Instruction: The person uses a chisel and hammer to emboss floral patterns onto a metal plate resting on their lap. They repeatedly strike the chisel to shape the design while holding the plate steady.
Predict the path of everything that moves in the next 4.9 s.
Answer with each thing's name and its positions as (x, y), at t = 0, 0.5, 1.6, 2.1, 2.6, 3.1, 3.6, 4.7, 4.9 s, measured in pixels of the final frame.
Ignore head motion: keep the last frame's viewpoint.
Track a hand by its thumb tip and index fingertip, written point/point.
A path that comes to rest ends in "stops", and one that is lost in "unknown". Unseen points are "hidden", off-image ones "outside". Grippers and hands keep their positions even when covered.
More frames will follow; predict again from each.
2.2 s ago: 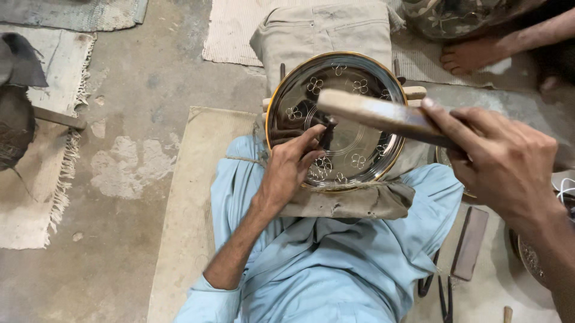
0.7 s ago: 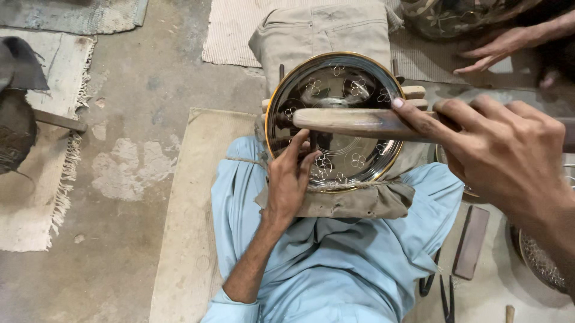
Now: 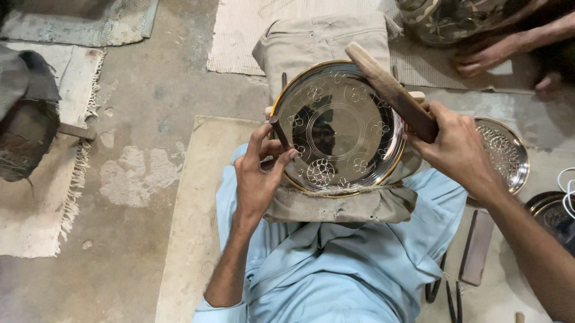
wooden mallet stick: (404, 106) (407, 79) (433, 194) (438, 168) (430, 132) (438, 138) (441, 174) (430, 202) (445, 211)
small dark metal chisel: (281, 135) (334, 139) (361, 157) (361, 147) (346, 136) (347, 136) (368, 150) (379, 179) (377, 184)
left hand: (293, 152)/(273, 122) (333, 161)/(331, 128) (347, 168)/(375, 153) (345, 159)/(363, 135) (340, 155)/(343, 127) (345, 157)/(346, 127) (351, 162)/(367, 138) (350, 167)/(379, 168) (348, 168)/(376, 173)
right hand: (408, 139)/(419, 115) (399, 112)/(415, 86) (424, 206)/(442, 194) (429, 193)/(445, 177) (444, 159)/(442, 117) (463, 168)/(453, 125) (436, 201)/(450, 178) (426, 198)/(435, 195) (428, 191)/(440, 190)

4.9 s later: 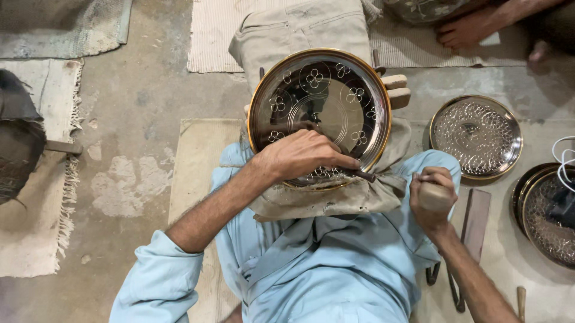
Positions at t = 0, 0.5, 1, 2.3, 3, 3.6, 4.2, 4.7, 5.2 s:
wooden mallet stick: (433, 194) (406, 167) (401, 137) (409, 123) (416, 146) (445, 148) (405, 175) (410, 152) (394, 121)
small dark metal chisel: (359, 173) (350, 153) (333, 134) (334, 136) (341, 140) (343, 146) (351, 162) (340, 148) (321, 138)
left hand: (329, 160)/(358, 162) (327, 156)/(353, 143) (322, 153)/(330, 123) (324, 155)/(329, 126) (327, 160)/(337, 130) (327, 160)/(342, 134) (324, 167)/(349, 154) (321, 161)/(337, 135) (314, 158)/(314, 130)
right hand: (415, 175)/(426, 173) (413, 175)/(424, 164) (423, 158)/(422, 118) (434, 156)/(428, 109) (422, 171)/(429, 149) (419, 174)/(432, 157) (410, 186)/(419, 174) (418, 171)/(423, 152) (419, 143)/(405, 102)

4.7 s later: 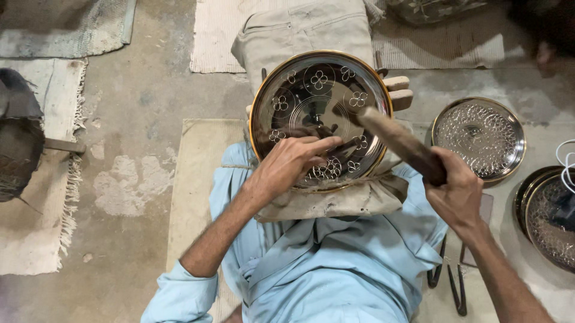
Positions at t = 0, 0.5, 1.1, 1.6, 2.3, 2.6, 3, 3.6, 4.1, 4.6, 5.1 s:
wooden mallet stick: (415, 153) (399, 121) (374, 91) (414, 114) (411, 135) (426, 126) (406, 153) (436, 143) (418, 120) (408, 125) (393, 110)
small dark metal chisel: (343, 148) (324, 138) (301, 143) (320, 138) (332, 142) (334, 142) (339, 150) (339, 152) (331, 144) (312, 144) (306, 148)
left hand: (324, 161)/(341, 135) (317, 158)/(318, 129) (312, 156)/(295, 132) (322, 157)/(317, 127) (324, 160)/(327, 131) (324, 161)/(330, 131) (323, 168)/(336, 138) (319, 169)/(337, 139) (318, 165)/(325, 134) (312, 162)/(311, 129) (313, 164)/(301, 138)
right hand: (422, 172)/(428, 153) (424, 144)/(411, 102) (405, 121)/(376, 74) (441, 136)/(412, 90) (435, 160)/(429, 120) (428, 164)/(428, 127) (424, 174)/(426, 147) (419, 173)/(425, 151) (418, 158)/(416, 130) (431, 142)/(409, 105) (420, 132)/(393, 85)

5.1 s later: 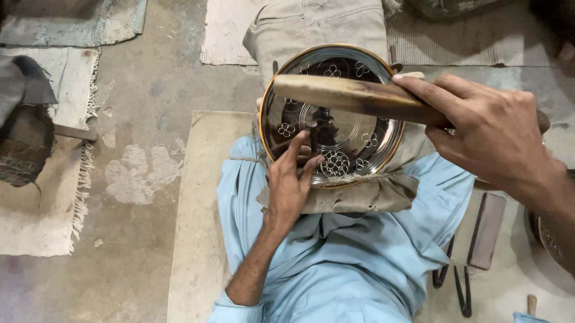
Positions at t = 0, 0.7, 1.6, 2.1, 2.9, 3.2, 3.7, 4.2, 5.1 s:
wooden mallet stick: (404, 104) (410, 98) (422, 121) (435, 133) (415, 167) (429, 169) (417, 131) (423, 116) (432, 121)
small dark metal chisel: (313, 141) (312, 141) (328, 140) (338, 145) (347, 156) (348, 159) (327, 140) (314, 143) (318, 144)
left hand: (320, 158)/(308, 131) (322, 160)/(308, 133) (326, 160)/(324, 130) (327, 164)/(336, 134) (319, 171)/(348, 142) (316, 172)/(349, 145) (323, 163)/(322, 131) (318, 163)/(309, 134) (322, 161)/(312, 131)
right hand: (432, 127)/(406, 78) (439, 137)/(416, 91) (444, 155)/(438, 111) (435, 170)/(439, 128) (432, 195)/(434, 157) (430, 193)/(440, 158) (435, 158)/(427, 118) (444, 136)/(407, 96) (448, 145)/(423, 101)

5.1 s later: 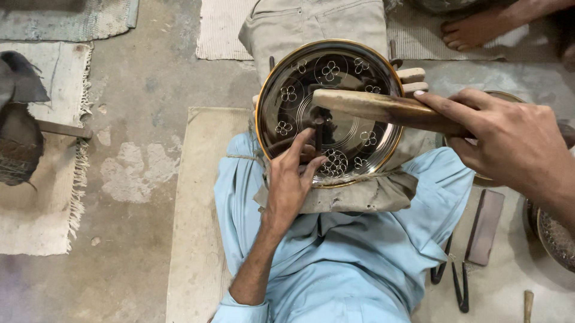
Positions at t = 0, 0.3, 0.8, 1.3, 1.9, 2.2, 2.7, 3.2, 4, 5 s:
wooden mallet stick: (436, 117) (428, 108) (419, 109) (423, 139) (463, 163) (441, 200) (437, 157) (437, 97) (444, 101) (438, 92)
small dark metal chisel: (318, 140) (320, 139) (323, 138) (335, 140) (349, 155) (356, 167) (324, 140) (321, 137) (311, 135) (319, 132)
left hand: (323, 158)/(312, 128) (323, 159)/(315, 129) (320, 161)/(318, 129) (327, 163)/(330, 130) (322, 172)/(347, 142) (322, 178)/(353, 155) (324, 164)/(317, 130) (324, 160)/(314, 130) (325, 153)/(306, 126) (321, 152)/(314, 123)
right hand: (452, 142)/(427, 96) (444, 136)/(425, 84) (442, 138)/(424, 88) (441, 166)/(430, 122) (437, 201)/(450, 159) (434, 215)/(450, 185) (449, 189)/(448, 142) (452, 139)/(435, 90) (449, 113)/(414, 82) (445, 112)/(411, 72)

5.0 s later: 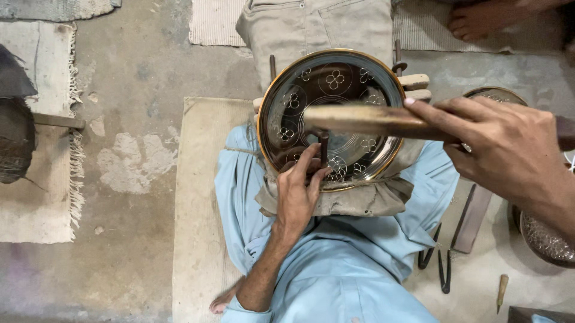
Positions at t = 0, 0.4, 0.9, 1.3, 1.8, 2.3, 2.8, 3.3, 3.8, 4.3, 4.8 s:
wooden mallet stick: (440, 126) (431, 114) (435, 125) (426, 129) (440, 128) (439, 138) (489, 175) (446, 202) (453, 225) (493, 192) (471, 182)
small dark metal chisel: (323, 151) (320, 153) (317, 155) (315, 159) (316, 154) (320, 155) (374, 152) (392, 180) (390, 189) (383, 168) (357, 159)
left hand: (325, 169)/(319, 142) (323, 171)/(312, 143) (327, 170)/(310, 143) (326, 170)/(312, 146) (326, 170)/(310, 143) (327, 172)/(316, 144) (364, 176)/(379, 143) (365, 184)/(399, 171) (364, 185)/(393, 180) (350, 178)/(383, 156) (347, 171)/(374, 143)
right hand: (444, 143)/(416, 105) (454, 143)/(427, 95) (450, 139)/(410, 104) (441, 136)/(404, 109) (451, 137)/(413, 107) (450, 148)/(418, 117) (449, 201)/(471, 185) (421, 220)/(439, 215) (432, 225)/(457, 207) (454, 215)/(489, 197) (463, 207)/(486, 170)

